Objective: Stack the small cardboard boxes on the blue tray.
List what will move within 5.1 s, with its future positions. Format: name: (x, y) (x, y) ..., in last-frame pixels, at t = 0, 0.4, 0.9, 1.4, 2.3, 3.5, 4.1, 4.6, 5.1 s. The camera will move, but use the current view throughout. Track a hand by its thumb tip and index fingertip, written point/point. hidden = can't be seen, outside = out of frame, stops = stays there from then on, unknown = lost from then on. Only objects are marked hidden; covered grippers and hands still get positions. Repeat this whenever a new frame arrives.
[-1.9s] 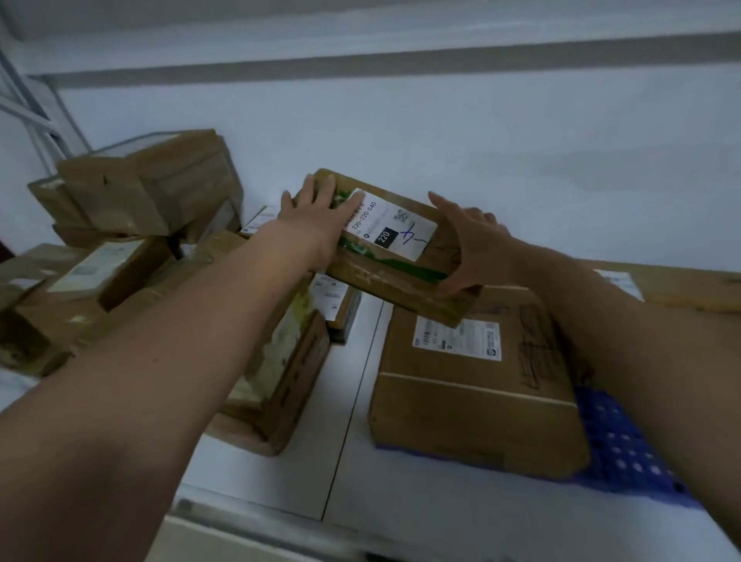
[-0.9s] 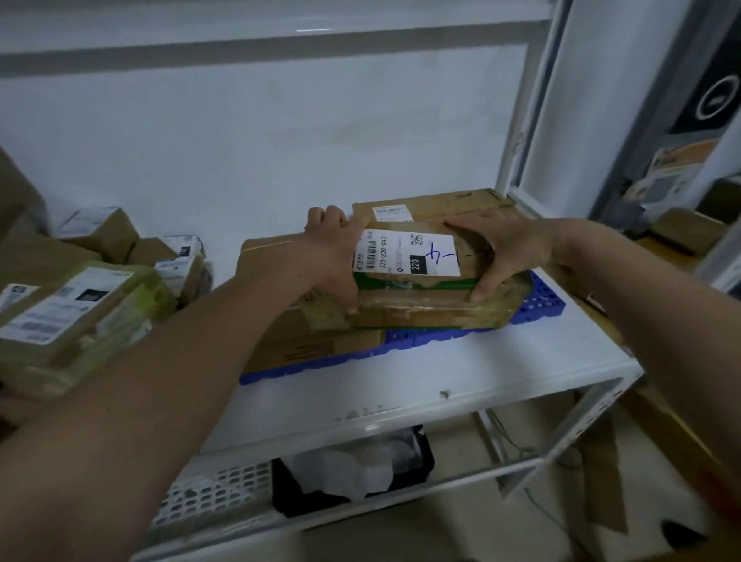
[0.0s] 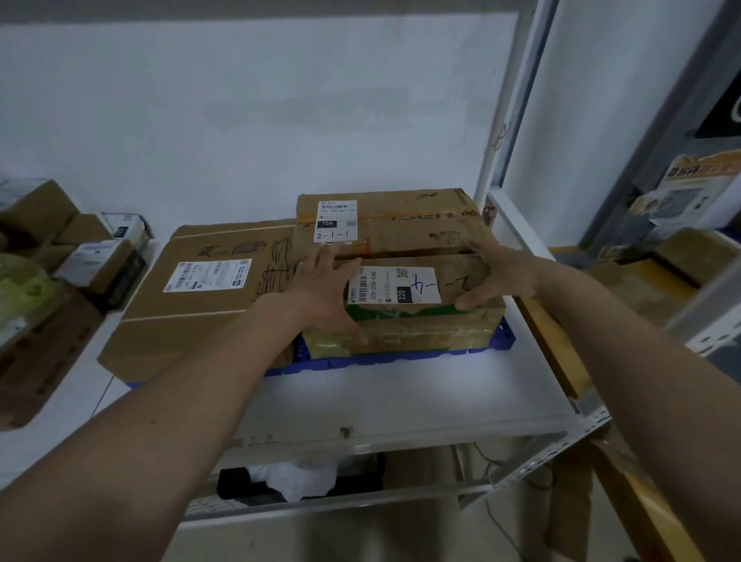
cardboard box with green tape: (403, 304) (402, 304) (407, 305) (404, 305) (406, 301) (386, 309) stops
left hand: (370, 337)/(359, 253) (347, 249)/(320, 229) (343, 264)/(317, 245) (342, 266)/(318, 250) (267, 368)/(266, 298) (24, 425)/(15, 392) outside outside outside
right hand: (451, 310)/(438, 258) (483, 239)/(489, 247) (476, 242)/(484, 245) (472, 250)/(487, 249) (302, 328)/(304, 279) (81, 368)/(92, 367) outside outside outside

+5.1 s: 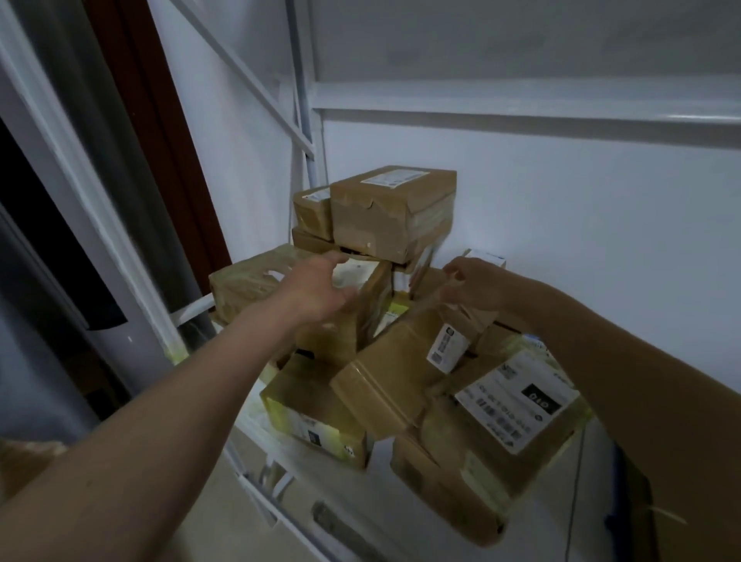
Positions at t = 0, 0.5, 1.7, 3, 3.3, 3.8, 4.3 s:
cardboard box marked 4-3-24: (394, 211) (397, 215) (610, 233) outside hidden outside hidden
left hand: (359, 289)/(348, 254) (342, 181)/(329, 181) (570, 196)/(566, 208) outside unknown
right hand: (443, 289)/(441, 275) (405, 192)/(423, 213) (703, 226)/(691, 234) unknown

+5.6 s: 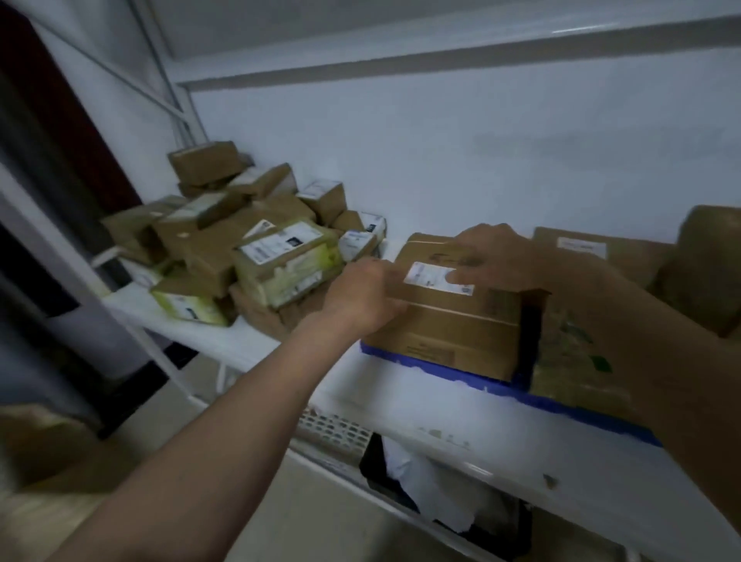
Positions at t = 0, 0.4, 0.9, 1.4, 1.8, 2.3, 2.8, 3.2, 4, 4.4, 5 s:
long narrow cardboard box: (232, 241) (232, 241) (232, 241) (229, 225) (243, 228) (243, 216) (257, 157) (335, 138) (408, 267) (408, 271) (415, 272)
left hand: (405, 304)/(397, 271) (270, 294)/(268, 265) (202, 289)/(170, 222) (219, 274)/(191, 218) (223, 266)/(190, 213) (225, 252)/(199, 210) (232, 202)/(202, 148) (294, 187)/(264, 129) (353, 237)/(371, 258) (369, 244)/(389, 262) (377, 237)/(384, 262)
right hand: (442, 273)/(444, 251) (301, 282)/(308, 265) (210, 264)/(227, 261) (219, 224)/(234, 219) (247, 204)/(264, 206) (252, 206)/(254, 200) (285, 145)/(270, 140) (337, 111)/(361, 106) (398, 236)/(408, 231) (405, 236)/(408, 235) (410, 237)/(404, 254)

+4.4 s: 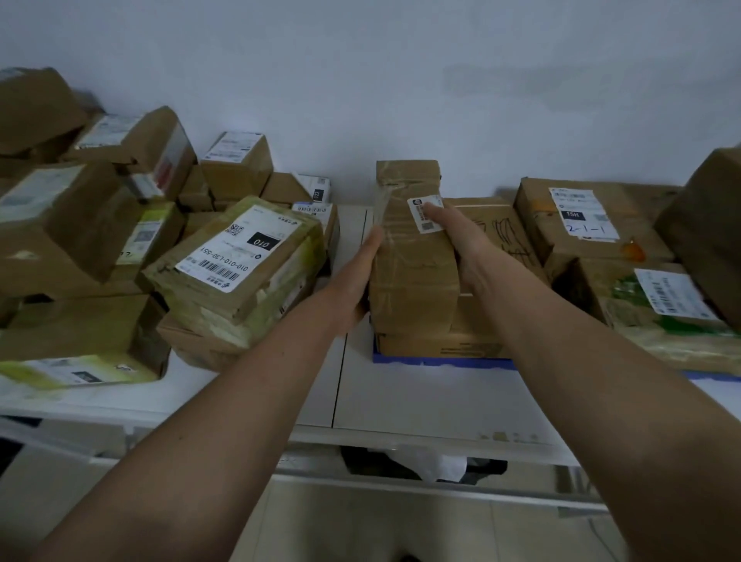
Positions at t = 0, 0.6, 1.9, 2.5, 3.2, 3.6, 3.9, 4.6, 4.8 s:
small cardboard box with pale faded label: (52, 226) (52, 226) (52, 226) (52, 226) (51, 220) (70, 222) (59, 183) (192, 85) (269, 92)
left hand: (385, 228)/(411, 247) (409, 220)/(392, 245) outside outside outside outside outside (79, 154)/(94, 62) (145, 157)/(186, 67)
right hand: (422, 209)/(416, 206) (429, 210)/(423, 233) outside (32, 303)/(15, 309) (80, 226)/(100, 217) (51, 198)/(91, 201) (21, 173)/(60, 169) (105, 88)/(172, 52) (216, 87)/(281, 77)

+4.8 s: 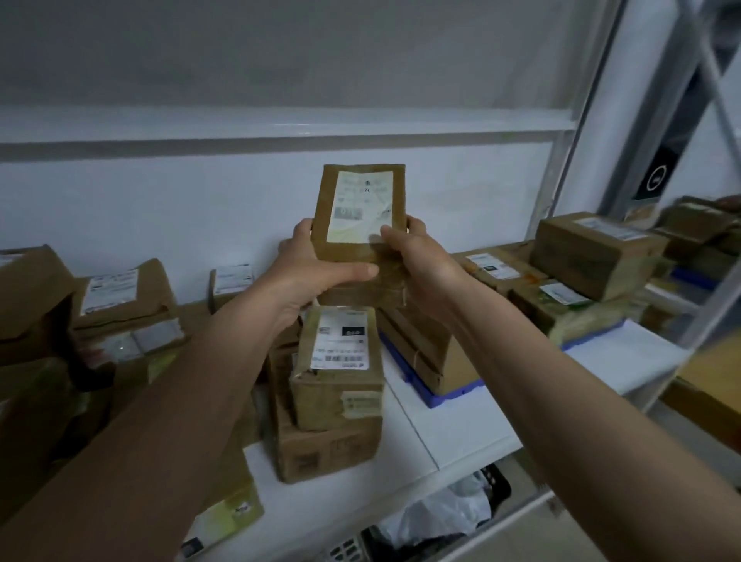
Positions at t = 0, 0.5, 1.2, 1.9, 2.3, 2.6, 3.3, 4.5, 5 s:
small cardboard box with pale faded label: (360, 229) (493, 221) (465, 234) (450, 251) (456, 242) (471, 235) (498, 225) (535, 222) (538, 221)
left hand: (383, 272)/(337, 223) (539, 233)/(463, 217) (463, 251)/(442, 213) (450, 264)/(428, 226) (468, 244)/(431, 215) (478, 238)/(449, 210) (504, 235)/(479, 210) (526, 221)/(517, 213) (531, 219)/(520, 214)
right hand: (380, 231)/(391, 220) (525, 222)/(511, 224) (492, 240)/(503, 223) (476, 253)/(479, 245) (484, 241)/(491, 229) (492, 242)/(487, 229) (532, 210)/(526, 209) (554, 216)/(555, 217) (557, 217)/(561, 218)

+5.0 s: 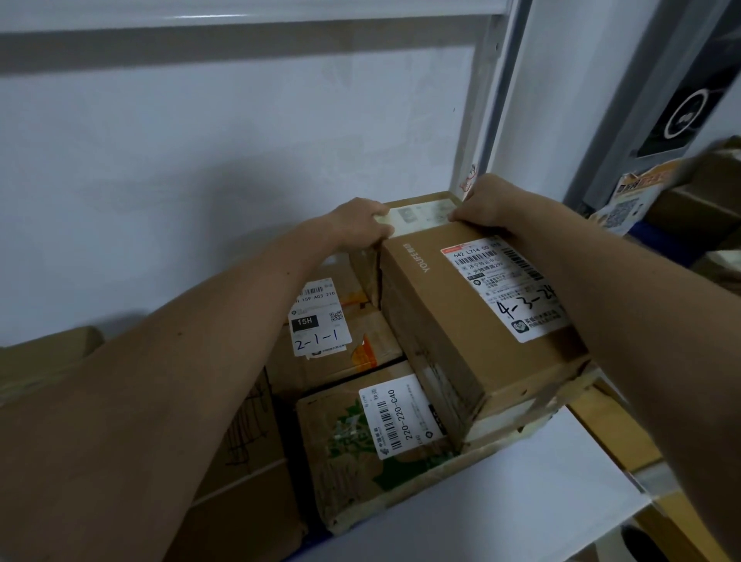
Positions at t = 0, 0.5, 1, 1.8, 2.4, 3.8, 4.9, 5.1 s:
small cardboard box with pale faded label: (411, 225) (377, 246) stops
yellow-taped box with 010 label: hidden hidden outside outside outside (169, 303) (191, 326) (208, 278)
left hand: (392, 225)/(385, 206) (261, 220)/(257, 194) outside outside unknown
right hand: (449, 218)/(462, 216) (299, 207)/(315, 195) (8, 394)/(51, 367) outside/(27, 338) outside (233, 287)/(224, 290) (248, 294)/(242, 304) (276, 259)/(293, 234)

